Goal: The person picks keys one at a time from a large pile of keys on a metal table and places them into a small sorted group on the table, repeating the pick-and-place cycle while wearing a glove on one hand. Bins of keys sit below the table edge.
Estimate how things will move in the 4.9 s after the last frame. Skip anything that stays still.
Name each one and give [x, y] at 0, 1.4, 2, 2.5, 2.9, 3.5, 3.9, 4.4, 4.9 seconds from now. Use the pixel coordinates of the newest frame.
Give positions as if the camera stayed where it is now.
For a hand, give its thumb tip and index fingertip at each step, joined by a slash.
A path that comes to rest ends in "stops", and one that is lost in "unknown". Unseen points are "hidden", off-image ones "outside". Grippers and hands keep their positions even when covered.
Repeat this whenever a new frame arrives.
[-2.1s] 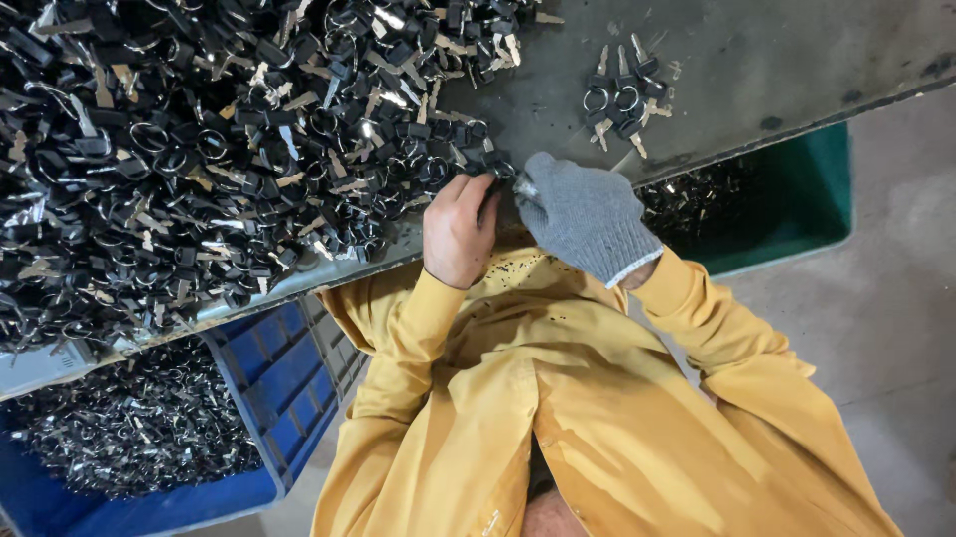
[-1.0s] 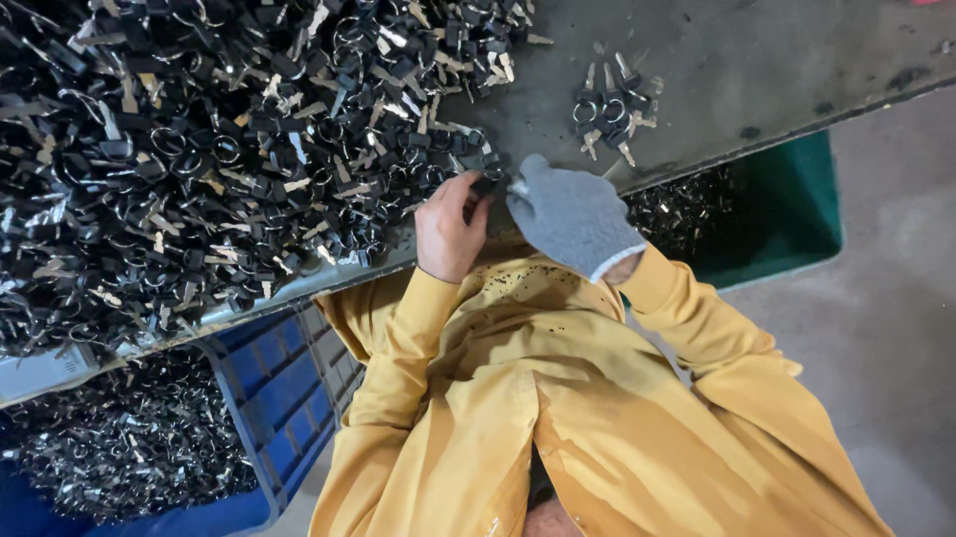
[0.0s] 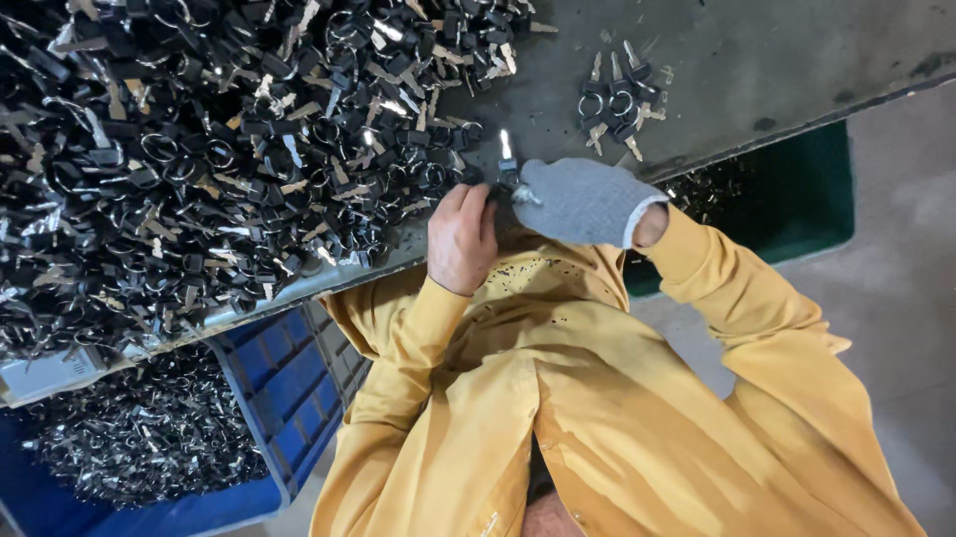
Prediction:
small tape-wrapped trimming blade: [524, 195] [578, 153] [546, 168] [526, 191] [524, 191] [526, 193] [527, 195] [520, 185] [519, 196]
black-headed key pair on ring: [506, 173] [568, 146] hidden hidden hidden hidden hidden hidden hidden
left hand: [490, 206]/[488, 185] [511, 206]/[520, 188] [519, 184]/[516, 168] [500, 195]/[494, 182] [498, 196]/[491, 184] [494, 199]/[492, 185] [495, 198]/[490, 187] [493, 206]/[492, 183] [493, 216]/[494, 201]
right hand: [523, 207]/[538, 189] [554, 169]/[577, 141] [530, 192]/[544, 140] [518, 205]/[539, 186] [525, 207]/[540, 188] [537, 203]/[545, 189] [529, 211]/[544, 187] [520, 191]/[538, 176] [527, 206]/[530, 185]

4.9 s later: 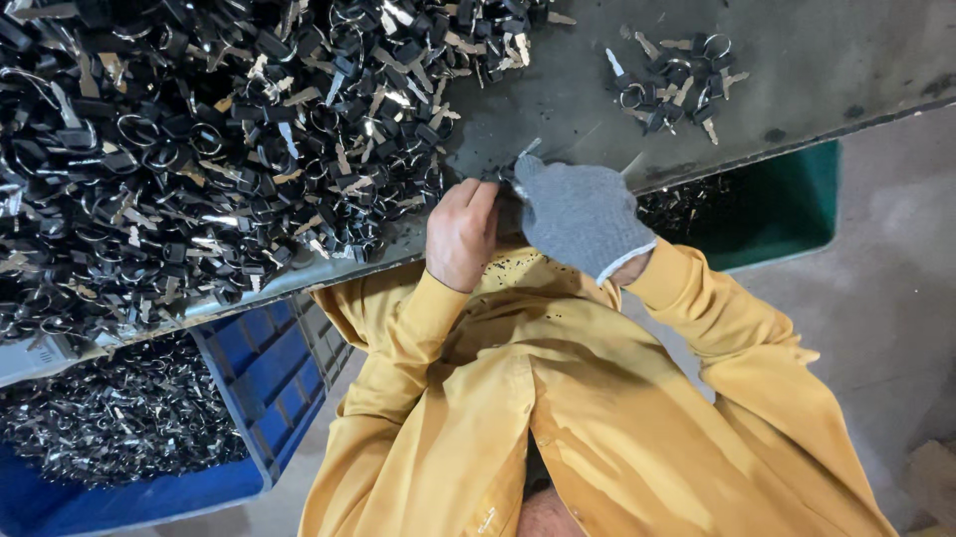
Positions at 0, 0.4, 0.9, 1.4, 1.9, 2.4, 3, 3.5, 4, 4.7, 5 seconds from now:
small tape-wrapped trimming blade: [520, 191] [525, 195] [532, 200] [521, 198] [556, 177] [535, 187] [531, 183] [523, 179] [524, 184] [551, 172] [563, 167]
black-headed key pair on ring: [508, 173] [508, 169] [503, 169] [503, 169] [530, 167] [514, 167] [507, 162] [506, 159] [507, 162] [500, 161] [513, 158]
left hand: [491, 209]/[493, 194] [492, 204]/[497, 179] [499, 198]/[493, 177] [491, 203]/[494, 174] [506, 187]/[518, 159] [502, 191]/[497, 177] [496, 187]/[492, 177] [492, 187]/[489, 174] [497, 188]/[490, 180] [489, 194]/[487, 183] [496, 187]/[505, 165]
right hand: [528, 202]/[531, 180] [527, 216]/[539, 193] [530, 209]/[545, 189] [522, 209]/[534, 189] [534, 195]/[554, 150] [527, 200]/[544, 178] [524, 192]/[544, 175] [523, 187]/[539, 173] [519, 191]/[542, 176] [526, 190]/[532, 174] [559, 183]/[576, 158]

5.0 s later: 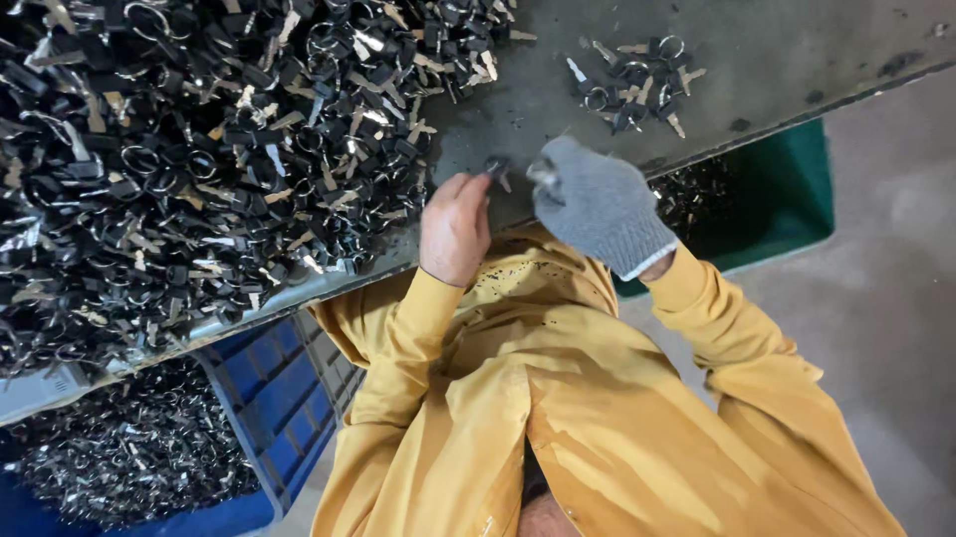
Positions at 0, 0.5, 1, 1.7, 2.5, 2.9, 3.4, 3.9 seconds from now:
small tape-wrapped trimming blade: [542, 173] [606, 96] [813, 131] [716, 167] [681, 173] [669, 172] [650, 182] [655, 179]
small bunch of black-headed keys: [638, 85] [620, 76] [575, 277] hidden hidden hidden hidden hidden
left hand: [482, 199]/[488, 177] [468, 242]/[462, 222] outside/[391, 517] outside [504, 493]/[442, 420] [455, 451]/[395, 376] [361, 411]/[308, 355] [334, 418]/[288, 370]
right hand: [540, 189]/[553, 164] [605, 111]/[597, 88] [804, 154]/[820, 118] [691, 176]/[710, 141] [663, 181]/[676, 149] [651, 181]/[657, 151] [638, 187]/[643, 157] [639, 189]/[648, 162]

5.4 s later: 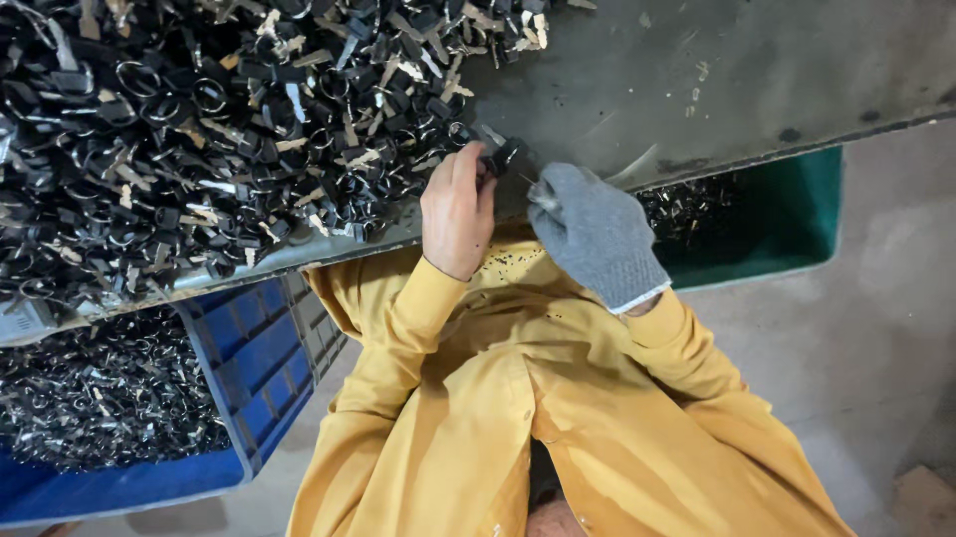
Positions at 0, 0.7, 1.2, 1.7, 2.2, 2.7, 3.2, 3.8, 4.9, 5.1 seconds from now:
small tape-wrapped trimming blade: [542, 194] hidden hidden hidden [526, 178] [527, 183] [524, 182] [520, 180] [519, 181] [532, 197]
black-headed key pair on ring: [503, 155] [508, 157] [479, 145] [499, 153] [491, 154] [498, 164] [493, 159] [498, 151] [499, 153] [515, 174]
left hand: [490, 180]/[482, 147] [489, 188]/[493, 169] [484, 177]/[485, 160] [486, 182]/[487, 166] [483, 183]/[480, 166] [483, 192]/[484, 175] [482, 193]/[484, 181] [481, 183]/[482, 168] [499, 176]/[497, 140] [502, 189]/[509, 154]
right hand: [534, 207]/[550, 184] [534, 197]/[538, 175] [532, 186]/[548, 173] [530, 188]/[540, 174] [519, 191]/[545, 170] [515, 191]/[536, 174] [516, 191]/[529, 171] [516, 185]/[536, 169] [515, 197]/[535, 169] [512, 203]/[525, 174]

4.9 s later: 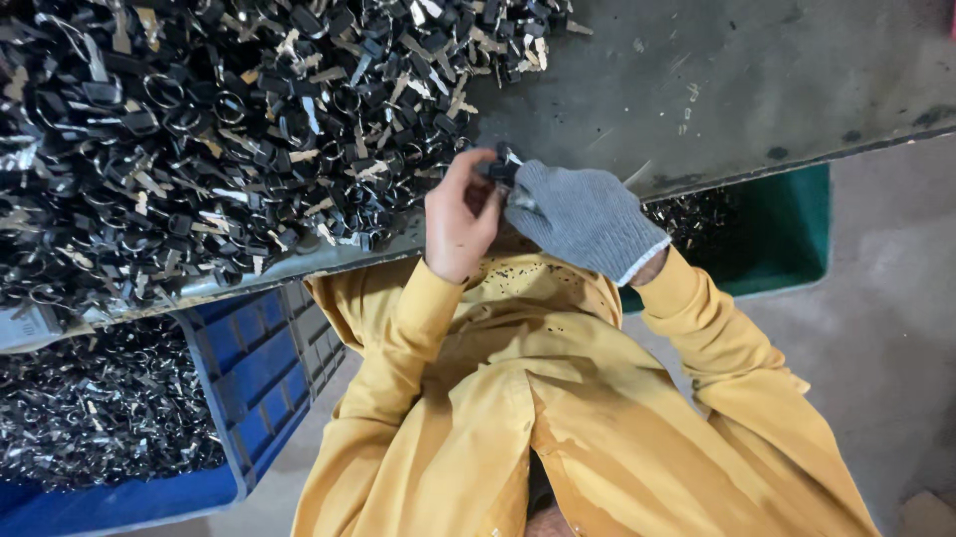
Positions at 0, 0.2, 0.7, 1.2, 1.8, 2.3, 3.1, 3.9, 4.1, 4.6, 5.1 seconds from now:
small tape-wrapped trimming blade: [520, 195] [532, 210] [533, 207] [533, 204] [561, 180] [533, 197] [520, 194] [563, 176] [543, 171] [513, 190] [517, 197]
black-headed key pair on ring: [500, 169] [516, 188] [510, 171] [513, 169] [528, 201] [519, 172] [514, 163] [612, 119] stops
black-headed key pair on ring: hidden hidden hidden hidden hidden hidden hidden [465, 161] [512, 177] [504, 174] [501, 174]
left hand: [500, 191]/[499, 157] [503, 203]/[510, 170] [497, 207]/[504, 179] [498, 205]/[505, 180] [522, 212]/[527, 180] [497, 205]/[494, 189] [492, 202]/[492, 189] [469, 185]/[476, 167] [502, 193]/[508, 175] [488, 205]/[489, 188] [485, 198]/[484, 188]
right hand: [515, 211]/[535, 184] [513, 215]/[526, 188] [534, 218]/[544, 199] [529, 209]/[544, 187] [544, 217]/[542, 166] [527, 207]/[545, 186] [524, 203]/[540, 187] [538, 189]/[555, 147] [525, 185]/[541, 147] [511, 199]/[526, 181] [518, 204]/[535, 188]

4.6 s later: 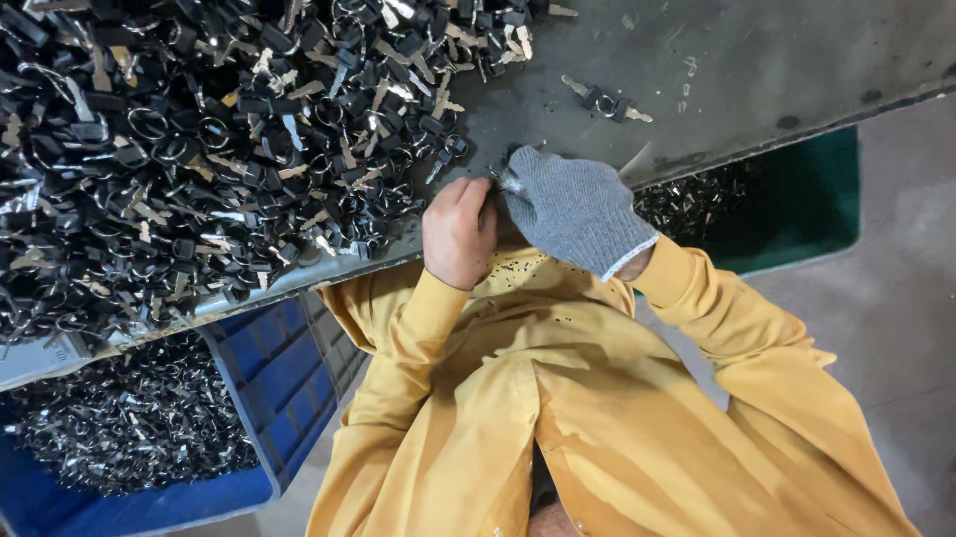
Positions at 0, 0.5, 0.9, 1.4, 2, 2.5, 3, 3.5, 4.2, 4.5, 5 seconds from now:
small tape-wrapped trimming blade: [511, 183] [516, 190] [517, 184] [519, 186] [530, 185] [539, 184] [536, 191] [539, 197] [533, 196] stops
left hand: [488, 201]/[487, 183] [484, 193]/[482, 184] [483, 199]/[485, 180] [484, 198]/[484, 183] [480, 195]/[489, 161] [491, 195]/[497, 163] [495, 174]/[494, 158] [503, 178]/[494, 170] [491, 199]/[495, 177] [493, 191]/[492, 178] [495, 198]/[493, 187]
right hand: [510, 193]/[523, 173] [518, 198]/[533, 179] [518, 192]/[528, 175] [517, 195]/[527, 172] [522, 204]/[527, 180] [531, 199]/[554, 176] [527, 210]/[541, 172] [531, 216]/[544, 179] [535, 208]/[541, 183] [535, 195]/[549, 179] [533, 204]/[549, 188]

